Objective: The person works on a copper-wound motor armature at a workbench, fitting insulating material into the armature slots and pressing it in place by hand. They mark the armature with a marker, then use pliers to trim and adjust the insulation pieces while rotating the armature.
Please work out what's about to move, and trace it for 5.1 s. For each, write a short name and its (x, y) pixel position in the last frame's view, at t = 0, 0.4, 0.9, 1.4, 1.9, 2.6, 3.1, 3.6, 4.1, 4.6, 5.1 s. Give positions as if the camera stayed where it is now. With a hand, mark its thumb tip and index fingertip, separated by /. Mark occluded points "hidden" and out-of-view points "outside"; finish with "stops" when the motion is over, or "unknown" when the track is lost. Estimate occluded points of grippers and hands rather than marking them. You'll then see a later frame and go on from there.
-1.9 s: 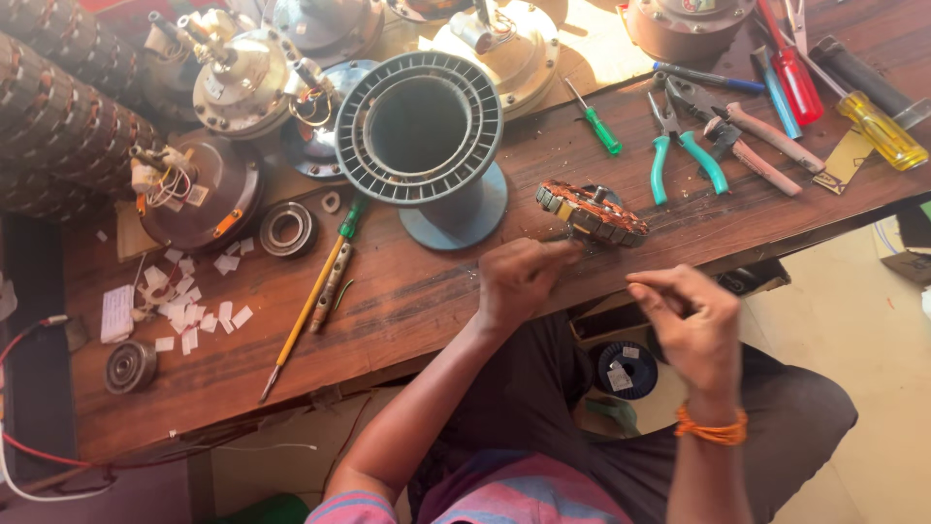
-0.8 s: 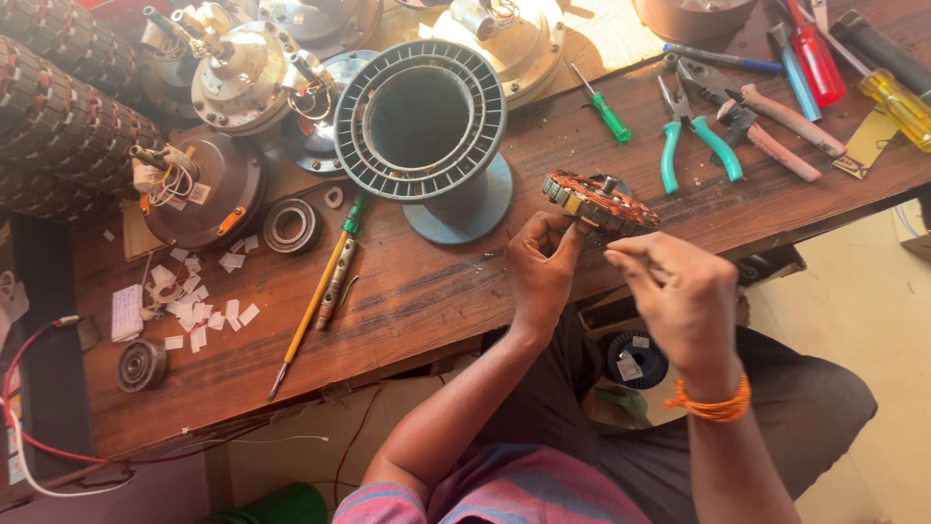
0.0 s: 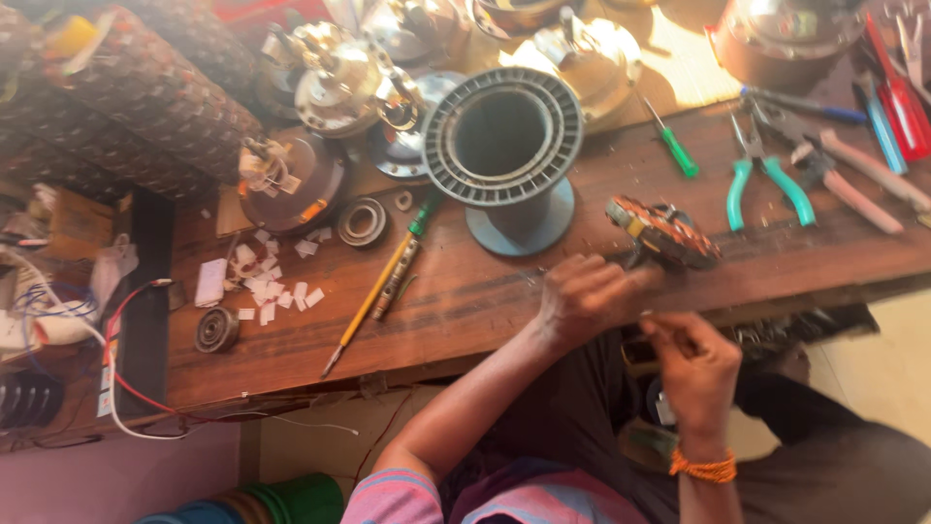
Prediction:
left hand: (644, 288)/(642, 272) (631, 261)/(630, 259) (638, 250)/(637, 256) (641, 253)/(635, 256) (648, 291)/(650, 270) (638, 244)/(637, 249) (648, 249)/(643, 253) (642, 287)/(655, 264) (636, 254)/(630, 261) (650, 248)/(643, 256) (650, 250)/(639, 257)
right hand: (649, 321)/(651, 314) (680, 237)/(685, 235) (700, 220)/(705, 214) (662, 281)/(665, 272) (663, 302)/(667, 292) (687, 211)/(691, 202) (666, 265)/(677, 258) (659, 294)/(662, 289) (668, 209)/(668, 200) (697, 259)/(701, 249) (654, 273)/(658, 266)

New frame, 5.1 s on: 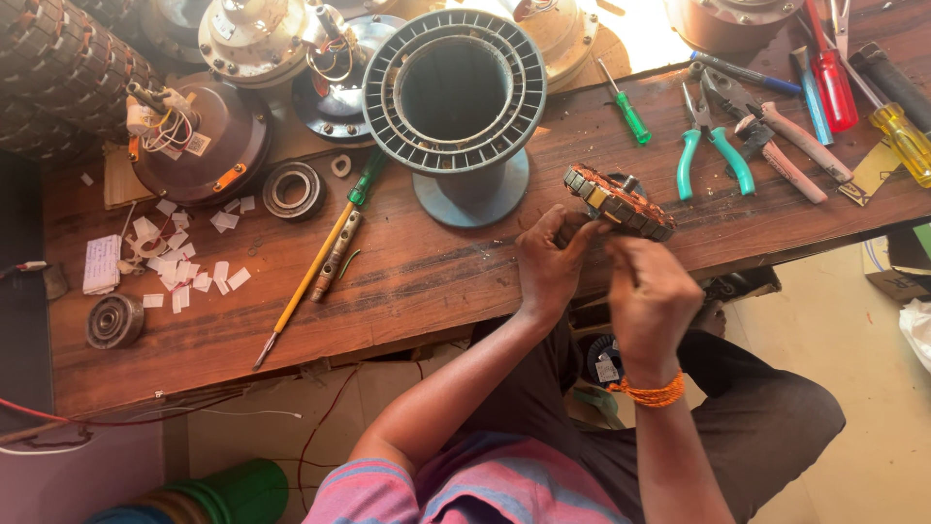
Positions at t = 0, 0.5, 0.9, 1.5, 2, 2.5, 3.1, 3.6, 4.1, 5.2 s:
left hand: (603, 220)/(592, 227) (594, 261)/(613, 233) (590, 221)/(590, 202) (597, 217)/(597, 202) (604, 218)/(602, 208) (599, 232)/(596, 219) (589, 233)/(583, 232) (596, 214)/(590, 220) (598, 217)/(593, 222) (590, 224)/(595, 223)
right hand: (609, 244)/(613, 237) (613, 279)/(617, 269) (644, 224)/(644, 216) (655, 229)/(660, 221) (630, 243)/(641, 234) (605, 256)/(609, 246) (650, 249)/(659, 243) (644, 182)/(649, 177) (616, 247)/(626, 241) (627, 169)/(626, 160)

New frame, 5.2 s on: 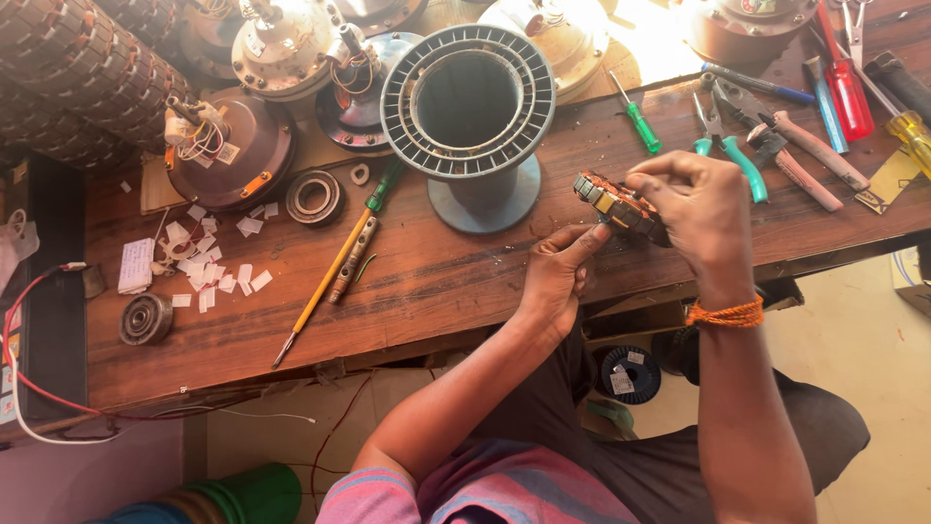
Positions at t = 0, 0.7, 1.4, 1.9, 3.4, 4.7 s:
left hand: (602, 232)/(606, 231) (621, 225)/(619, 233) (610, 233)/(641, 203) (605, 239)/(635, 209) (605, 232)/(598, 237) (602, 222)/(594, 232)
right hand: (637, 177)/(637, 169) (648, 241)/(652, 235) (692, 205)/(696, 197) (599, 264)/(607, 260) (637, 254)/(648, 247) (644, 181)/(645, 175)

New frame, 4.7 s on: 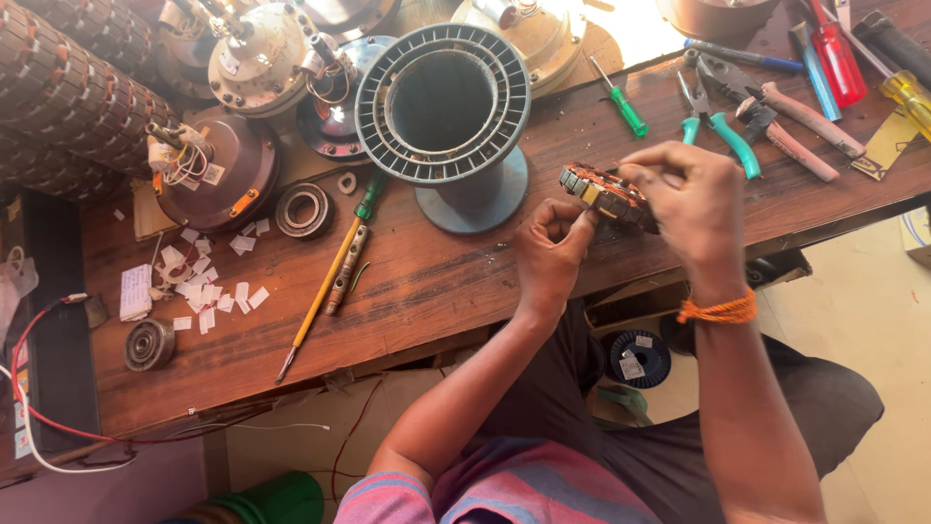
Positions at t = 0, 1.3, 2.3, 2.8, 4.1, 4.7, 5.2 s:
left hand: (594, 211)/(586, 222) (600, 228)/(596, 224) (609, 216)/(604, 221) (608, 260)/(619, 238) (612, 217)/(605, 218) (616, 239)/(610, 229) (606, 216)/(603, 222)
right hand: (631, 167)/(632, 160) (632, 230)/(637, 218) (636, 251)/(642, 241) (627, 281)/(631, 273) (631, 246)/(636, 233) (650, 248)/(654, 233) (641, 170)/(640, 162)

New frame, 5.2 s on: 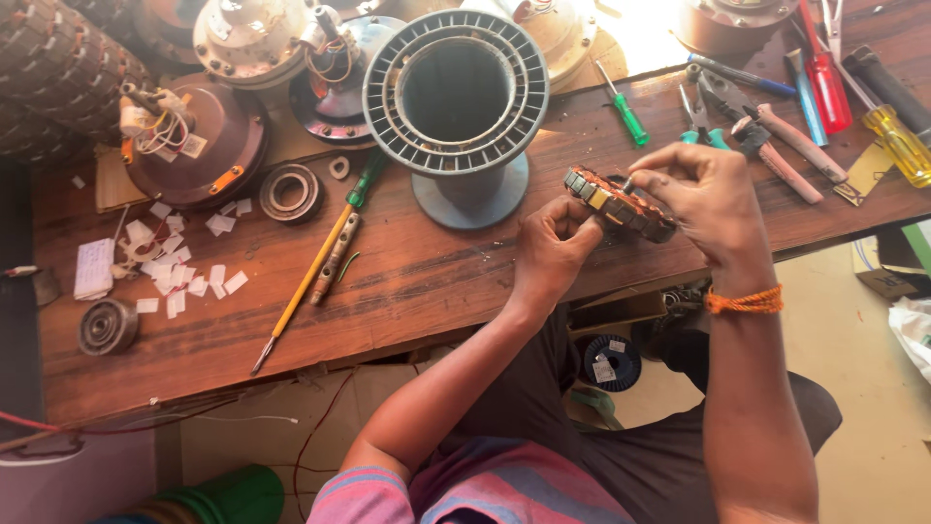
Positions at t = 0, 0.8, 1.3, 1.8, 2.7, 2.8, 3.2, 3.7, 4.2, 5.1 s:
left hand: (599, 221)/(595, 227) (603, 234)/(601, 220) (596, 232)/(591, 231) (603, 220)/(598, 225) (595, 268)/(611, 240) (607, 259)/(609, 243) (579, 224)/(574, 232) (598, 223)/(595, 227) (592, 264)/(607, 236) (597, 222)/(596, 227)
right hand: (636, 178)/(636, 170) (603, 270)/(605, 263) (644, 233)/(645, 220) (660, 208)/(661, 197) (612, 280)/(611, 264) (623, 281)/(624, 264) (630, 171)/(629, 160) (654, 244)/(657, 234) (604, 274)/(605, 268) (658, 216)/(663, 208)

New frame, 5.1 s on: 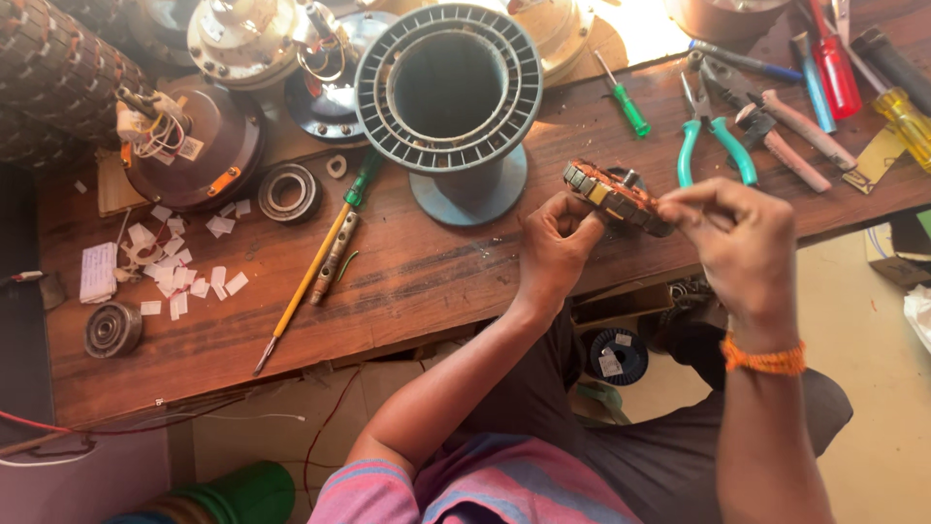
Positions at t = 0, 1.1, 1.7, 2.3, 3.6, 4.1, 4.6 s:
blue marker pen: (746, 60) (746, 60) (746, 60) (746, 60) (746, 60) (732, 68) (713, 336)
left hand: (598, 217)/(597, 222) (589, 223)/(582, 233) (602, 219)/(599, 224) (585, 262)/(584, 247) (487, 406)/(481, 396) (486, 448)/(485, 434) (641, 429)/(665, 355)
right hand: (660, 209)/(665, 200) (632, 199)/(638, 190) (649, 245)/(654, 234) (586, 288)/(586, 289) (667, 323)/(667, 326) (737, 98)/(742, 58) (718, 345)/(718, 345)

